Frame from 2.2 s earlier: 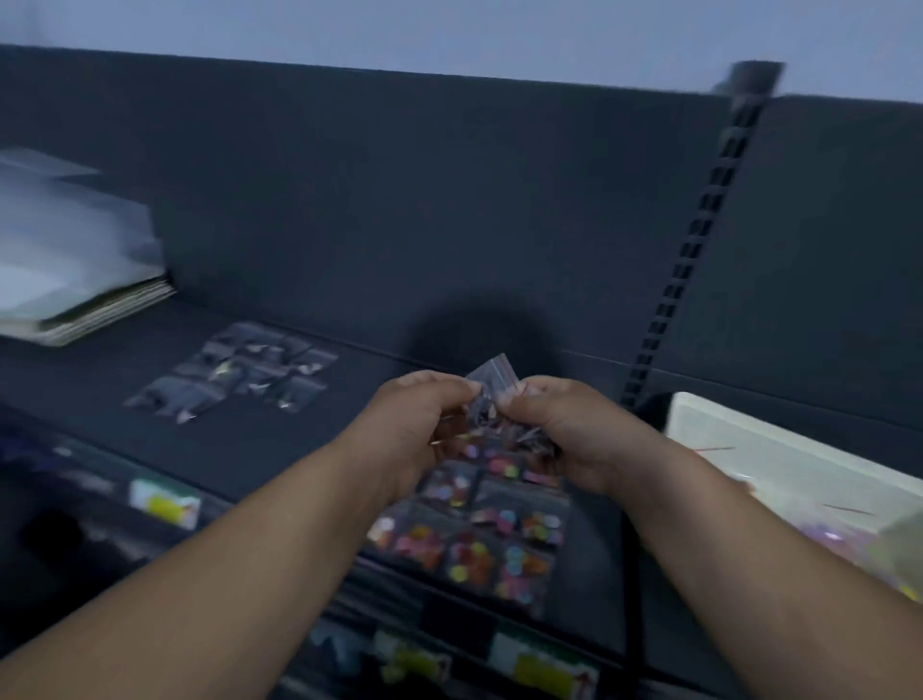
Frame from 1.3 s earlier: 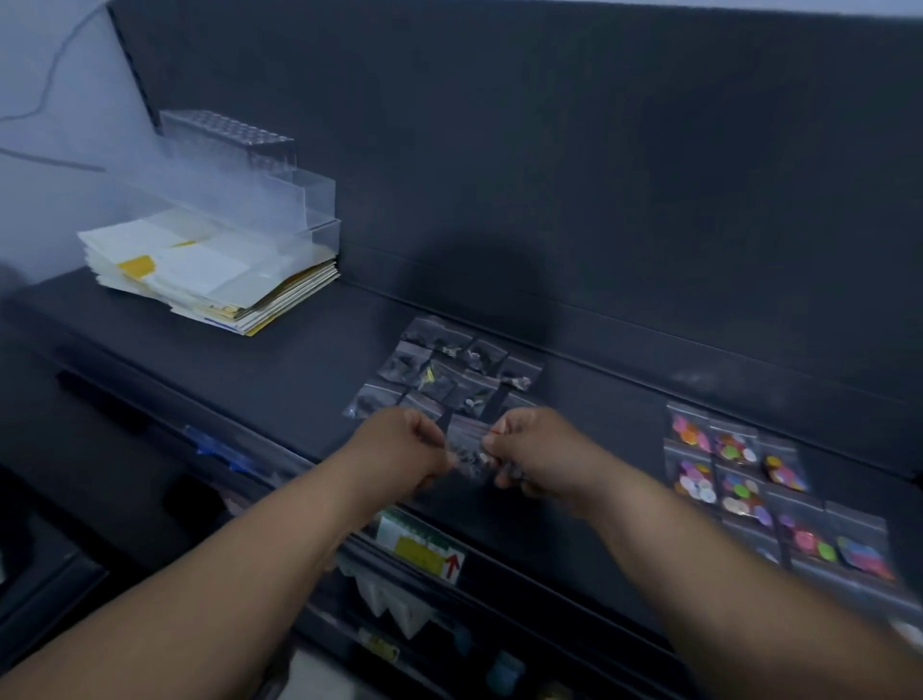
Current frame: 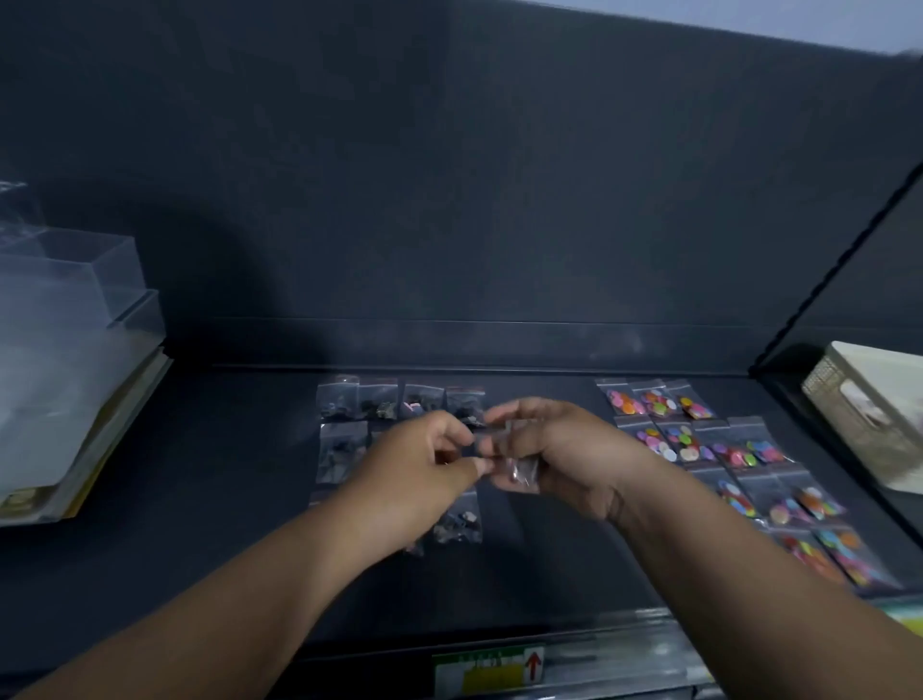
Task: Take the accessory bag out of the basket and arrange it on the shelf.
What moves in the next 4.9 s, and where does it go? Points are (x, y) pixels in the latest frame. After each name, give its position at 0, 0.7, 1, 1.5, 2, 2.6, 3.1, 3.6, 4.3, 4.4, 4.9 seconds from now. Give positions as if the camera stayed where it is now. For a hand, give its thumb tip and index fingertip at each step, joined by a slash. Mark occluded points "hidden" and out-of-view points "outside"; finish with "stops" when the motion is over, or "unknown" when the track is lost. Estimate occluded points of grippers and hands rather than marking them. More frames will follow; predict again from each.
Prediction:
small clear bag of metal accessories: (490, 445) (507, 429) (521, 441) (527, 455) (512, 504) (506, 518) stops
small clear bag of metal accessories: (521, 468) (554, 454) (545, 480) (577, 494) (558, 540) (497, 472) (356, 531) (327, 599) (328, 607) (329, 609) (325, 614)
left hand: (488, 458)/(481, 445) (505, 442)/(497, 428) (524, 431)/(515, 432) (511, 437)/(513, 443) (465, 498)/(464, 491) (463, 460)/(455, 472) (353, 515)/(345, 477) (332, 561)/(320, 544) (322, 581)/(307, 572) (323, 586)/(308, 578) (314, 623)/(313, 594)
right hand: (489, 458)/(479, 428) (531, 415)/(527, 409) (525, 449)/(534, 442) (541, 464)/(541, 457) (530, 504)/(535, 506) (481, 457)/(471, 432) (370, 563)/(369, 531) (361, 553)/(363, 553) (352, 576)/(346, 559) (347, 579)/(345, 559) (351, 613)/(345, 581)

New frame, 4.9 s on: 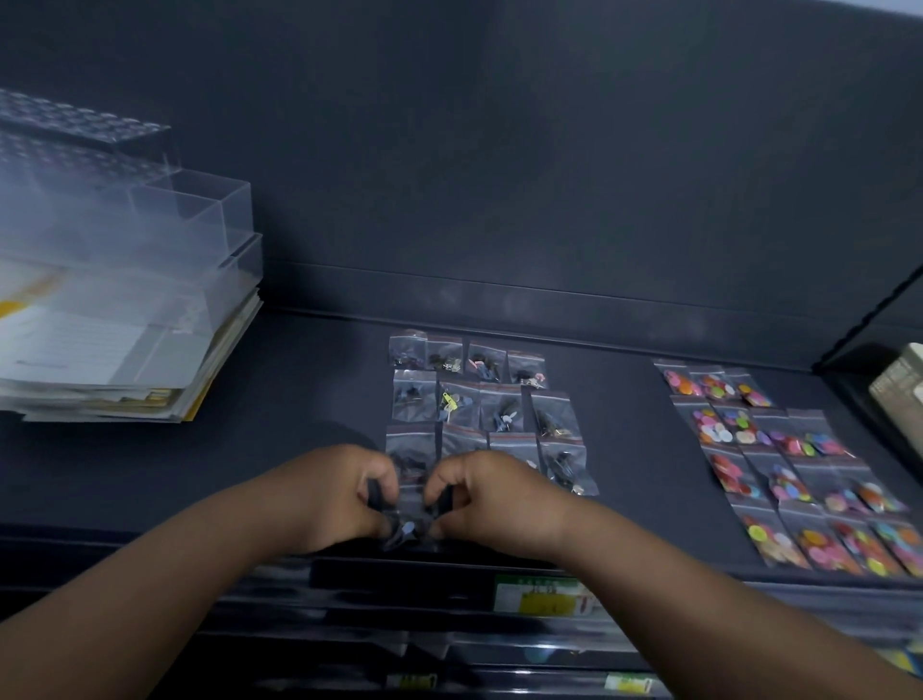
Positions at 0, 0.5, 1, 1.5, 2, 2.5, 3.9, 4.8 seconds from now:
bag of mostly pink buttons: hidden hidden hidden hidden hidden outside outside (773, 600)
bag of yellow and orange buttons: hidden hidden hidden hidden hidden hidden outside (902, 595)
left hand: (396, 530)/(396, 506) (484, 458)/(493, 394) (840, 504)/(822, 432) outside outside outside outside (819, 606)/(824, 604)
right hand: (427, 528)/(421, 501) (527, 467)/(522, 407) outside/(922, 459) outside outside outside outside (804, 572)/(834, 586)

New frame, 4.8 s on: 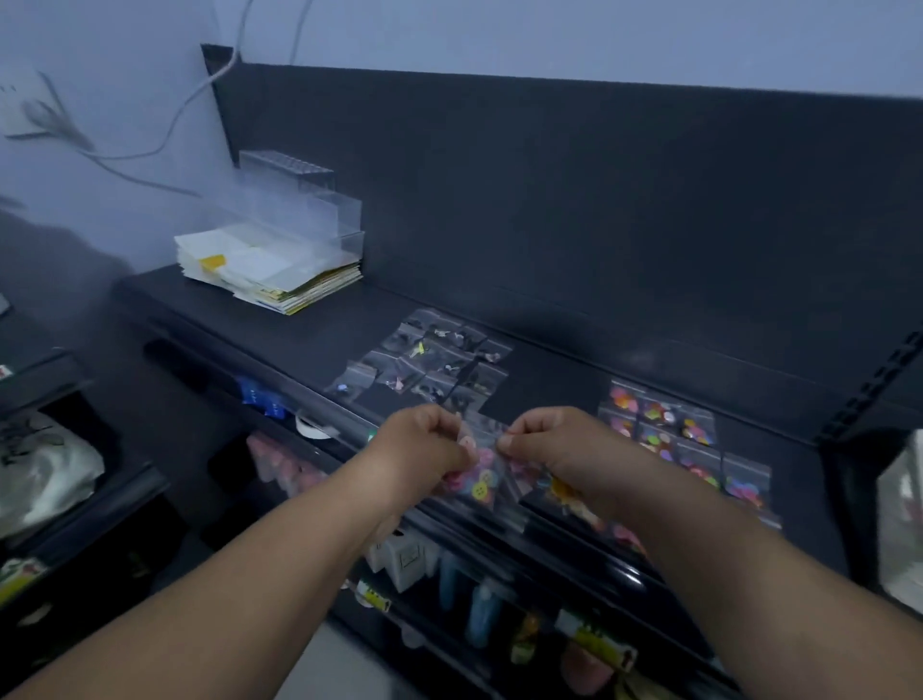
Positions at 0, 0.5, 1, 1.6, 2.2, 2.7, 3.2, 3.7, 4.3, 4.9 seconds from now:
bag of mostly pink buttons: (477, 465) (589, 443) (761, 418) (746, 443) hidden hidden (737, 439) stops
bag of pink and blue buttons: hidden hidden hidden hidden (759, 404) (731, 416) (653, 429) (594, 485) (589, 505) (589, 505)
bag of yellow and orange buttons: (565, 495) (656, 491) (805, 455) (797, 480) (772, 453) (773, 469) (710, 497) (665, 543) (670, 533) (655, 471)
left hand: (477, 453)/(473, 446) (587, 427)/(582, 425) (682, 402)/(682, 403) (683, 392)/(682, 392) (746, 408)/(746, 399) (720, 401)/(736, 391) (641, 428)/(640, 414) (579, 471)/(581, 455) (593, 466)/(578, 453) (676, 465)/(662, 459)
right hand: (491, 443)/(501, 454) (603, 429)/(614, 430) (781, 404)/(774, 403) (753, 422)/(748, 426) (767, 413)/(748, 380) (739, 415)/(738, 410) (665, 431)/(673, 428) (619, 478)/(621, 478) (635, 468)/(633, 475) (671, 434)/(685, 416)

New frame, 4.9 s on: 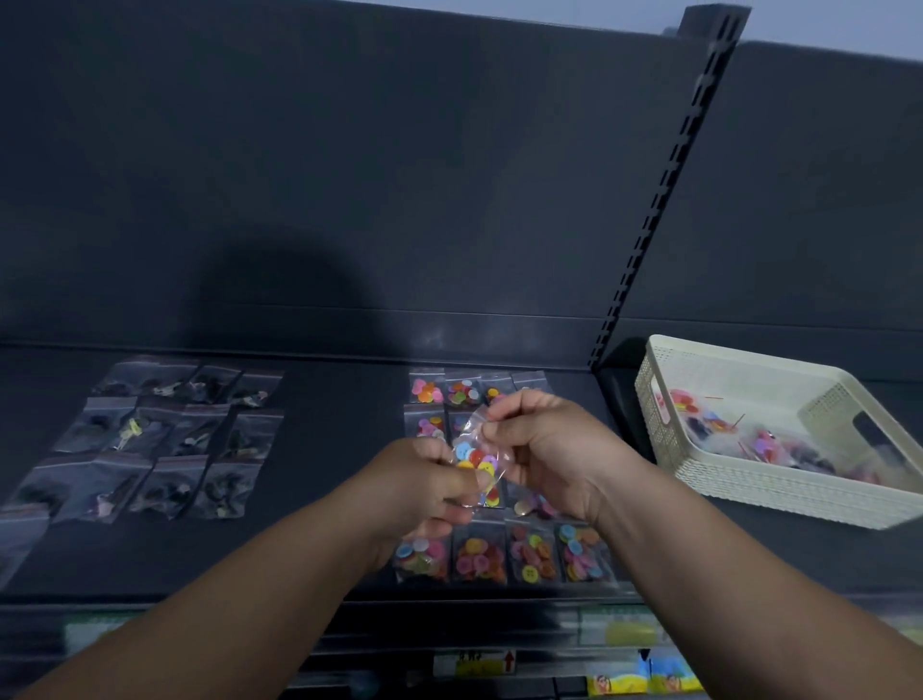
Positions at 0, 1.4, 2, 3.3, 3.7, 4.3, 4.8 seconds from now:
bag of yellow and orange buttons: (477, 459) (485, 557) stops
bag of red, pink and yellow buttons: hidden hidden hidden hidden hidden (750, 392) (734, 365)
bag of orange, red and yellow buttons: hidden hidden hidden (703, 423) (710, 393) (722, 381) (714, 363)
bag of pink and purple buttons: hidden hidden hidden (800, 411) (812, 395) (802, 401) (811, 380)
left hand: (495, 480)/(480, 473) (438, 489)/(435, 468) (676, 424)/(660, 400) (733, 417)/(746, 417) (753, 377)/(755, 375) (768, 376)/(771, 366) (731, 350)/(748, 345)
right hand: (480, 438)/(488, 417) (519, 503)/(511, 474) (737, 431)/(715, 404) (789, 411)/(787, 403) (784, 385)/(801, 372) (782, 375)/(759, 373) (766, 353)/(780, 350)

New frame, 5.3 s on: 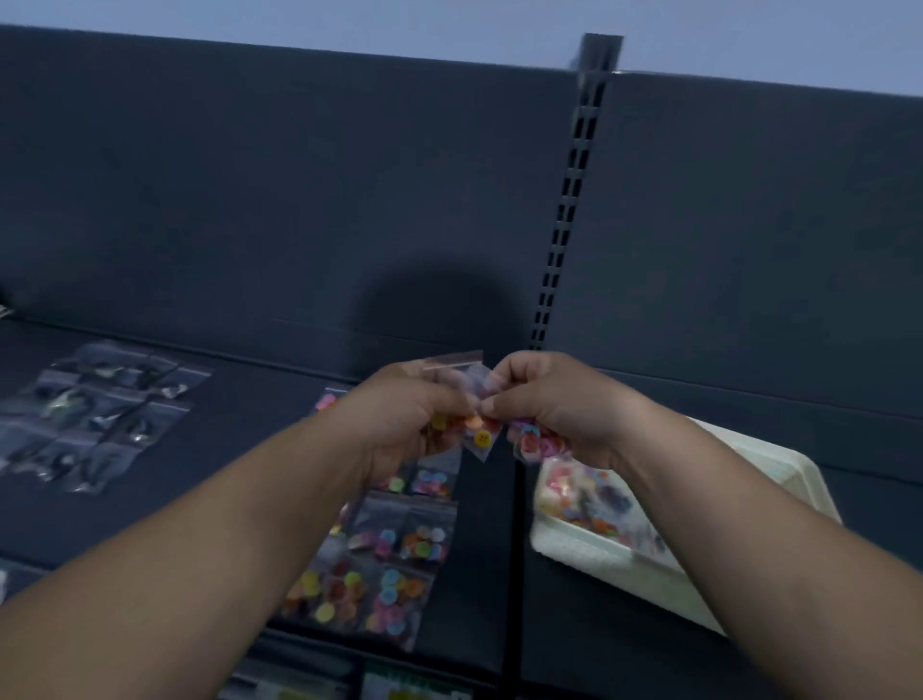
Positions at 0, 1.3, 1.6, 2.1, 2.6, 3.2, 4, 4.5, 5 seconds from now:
bag of red, pink and yellow buttons: (448, 393) (276, 494) (276, 495) hidden hidden hidden hidden hidden hidden
bag of orange, red and yellow buttons: (480, 429) (327, 509) (327, 512) (341, 520) stops
bag of pink and purple buttons: (535, 440) (375, 532) (371, 536) (358, 469) (395, 520) (377, 524) stops
left hand: (478, 405)/(480, 389) (266, 486)/(264, 474) (263, 473)/(253, 461) (347, 464)/(339, 453) (340, 495)/(357, 494) (344, 501)/(366, 486) (343, 489)/(366, 460) (359, 471)/(365, 455) (457, 437)/(466, 413)
right hand: (483, 410)/(487, 397) (334, 498)/(343, 495) (342, 502)/(350, 494) (343, 449)/(345, 422) (404, 507)/(400, 488) (394, 502)/(397, 483) (379, 500)/(380, 477) (404, 476)/(400, 463) (530, 432)/(521, 414)

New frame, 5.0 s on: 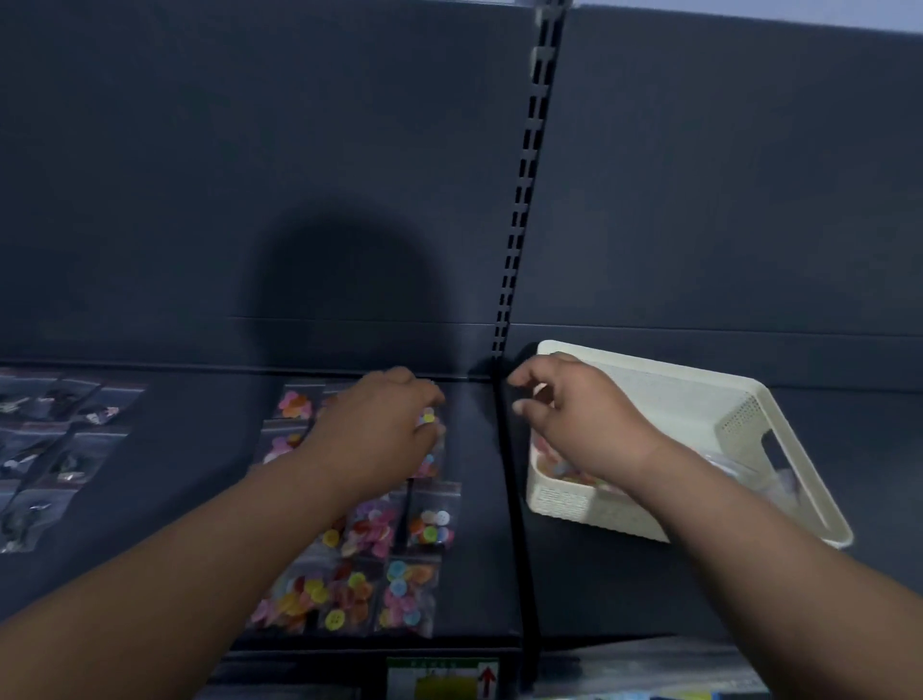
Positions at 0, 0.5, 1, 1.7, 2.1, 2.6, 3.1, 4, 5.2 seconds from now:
bag of pastel multicolored buttons: hidden hidden (621, 462) (593, 360) (572, 353) (637, 368) (587, 359) (323, 407) (299, 501)
small clear bag of dark accessories: hidden hidden hidden (596, 462) (625, 438) (660, 420) (644, 410) (404, 467) (377, 552)
left hand: (443, 417)/(447, 390) (602, 427)/(597, 401) (603, 456)/(600, 457) (599, 363)/(597, 372) (584, 369)/(580, 368) (650, 392)/(642, 383) (592, 374)/(593, 371) (326, 423)/(320, 423) (299, 511)/(285, 506)
right hand: (516, 399)/(505, 383) (683, 491)/(663, 438) (645, 479)/(627, 459) (597, 489)/(571, 447) (636, 438)/(635, 437) (660, 399)/(639, 393) (624, 383)/(635, 380) (336, 418)/(352, 433) (311, 515)/(312, 524)

